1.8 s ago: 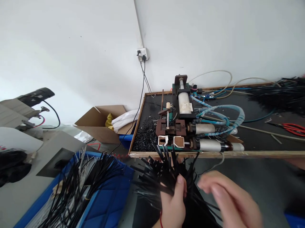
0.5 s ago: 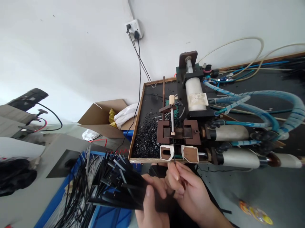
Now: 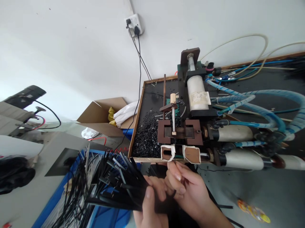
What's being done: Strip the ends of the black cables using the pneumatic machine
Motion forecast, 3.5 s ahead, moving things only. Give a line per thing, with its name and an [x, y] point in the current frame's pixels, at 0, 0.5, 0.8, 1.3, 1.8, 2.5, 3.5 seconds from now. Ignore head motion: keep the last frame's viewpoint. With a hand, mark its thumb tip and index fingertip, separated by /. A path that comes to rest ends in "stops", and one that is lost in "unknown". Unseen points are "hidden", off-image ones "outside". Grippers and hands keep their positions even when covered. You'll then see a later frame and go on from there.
bundle of black cables: [128, 189] [129, 196] [135, 198] [141, 196] [147, 188] [139, 201] [136, 210]
single black cable: [174, 161] [184, 173] hidden hidden hidden hidden hidden
single black cable: hidden hidden [156, 178] [159, 179] [170, 173] [172, 164] [175, 164]
left hand: [150, 186]/[151, 185] [151, 189]/[154, 195] [157, 191]/[158, 189] [165, 193]/[159, 181] [176, 186]/[170, 178] [171, 196]/[171, 187] [171, 200]/[174, 202]
right hand: [177, 163]/[180, 180] [193, 176]/outside outside [166, 194]/[169, 192] [172, 180]/[175, 191] [176, 168]/[174, 174] [176, 164]/[173, 170]

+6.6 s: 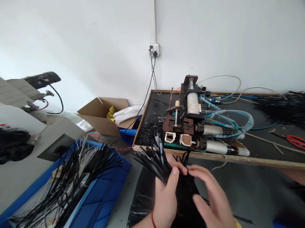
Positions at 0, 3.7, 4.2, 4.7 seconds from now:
bundle of black cables: [162, 168] hidden [140, 161] [145, 156]
single black cable: hidden hidden [163, 146] [178, 145]
right hand: [198, 193]/[193, 174] [185, 169]/[178, 158] [164, 153]/[156, 161] [177, 145]/[169, 151]

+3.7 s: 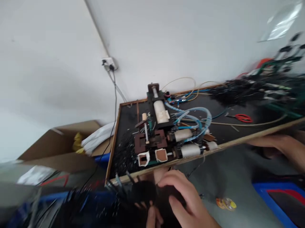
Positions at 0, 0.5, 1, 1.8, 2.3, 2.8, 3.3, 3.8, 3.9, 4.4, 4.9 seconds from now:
bundle of black cables: hidden [108, 220] [112, 210] [110, 217] [111, 216] [113, 213] [108, 210] [108, 209] [107, 209] [109, 208] [110, 208]
single black cable: hidden [135, 182] [154, 169] [151, 168] [151, 167] [152, 173] [152, 167] stops
right hand: [168, 197]/[157, 187] [137, 193]/[129, 210] [152, 170]/[146, 182] [151, 167]/[147, 183] [151, 166]/[152, 179] [152, 173]/[151, 187] [152, 170]/[153, 182] [151, 169]/[154, 181] [150, 170]/[154, 181] [153, 170]/[156, 180] [153, 169]/[156, 180]

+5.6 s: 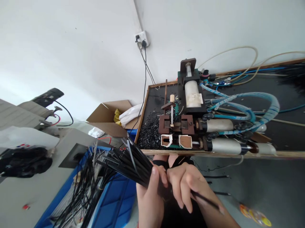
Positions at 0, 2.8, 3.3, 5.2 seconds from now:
bundle of black cables: [136, 168] [133, 170] [137, 166] [125, 176]
single black cable: hidden [156, 151] [172, 155] [172, 149]
left hand: [157, 166]/[161, 177] [160, 174]/[154, 175] [157, 167]/[156, 168] [153, 173]/[154, 184]
right hand: [184, 173]/[187, 216] [184, 213]/[176, 168] [160, 161]/[153, 167] [173, 152]/[171, 162]

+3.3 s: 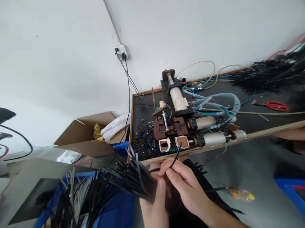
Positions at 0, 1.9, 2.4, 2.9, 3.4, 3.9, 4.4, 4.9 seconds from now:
bundle of black cables: [141, 182] [132, 197] [145, 195] [153, 193] [152, 191] [158, 185] [170, 182] [171, 182]
single black cable: [175, 158] [173, 152] [187, 166] hidden hidden hidden hidden hidden
single gray cable: hidden hidden hidden hidden hidden [164, 169] [172, 167] [183, 172]
left hand: [162, 176]/[160, 177] [162, 183]/[164, 195] [164, 191]/[168, 188] [172, 188]/[175, 193] [170, 189]/[170, 192] [173, 178]/[173, 180] [194, 185]/[187, 175] [191, 183]/[190, 185]
right hand: [166, 168]/[159, 177] [174, 155]/[174, 166] [187, 173]/[183, 187] [193, 183]/[195, 185] outside/[190, 216] [208, 196]/[190, 180] [180, 180]/[176, 177] [187, 177]/[183, 181]

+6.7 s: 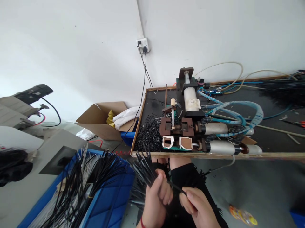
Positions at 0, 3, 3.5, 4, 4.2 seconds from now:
bundle of black cables: [149, 174] hidden [108, 199] [140, 181] [150, 181]
single gray cable: [179, 189] [162, 179] hidden hidden hidden
right hand: [186, 188]/[194, 213] [165, 193]/[171, 201] [182, 178]/[179, 176] [209, 165]/[205, 165] [206, 173]/[201, 173]

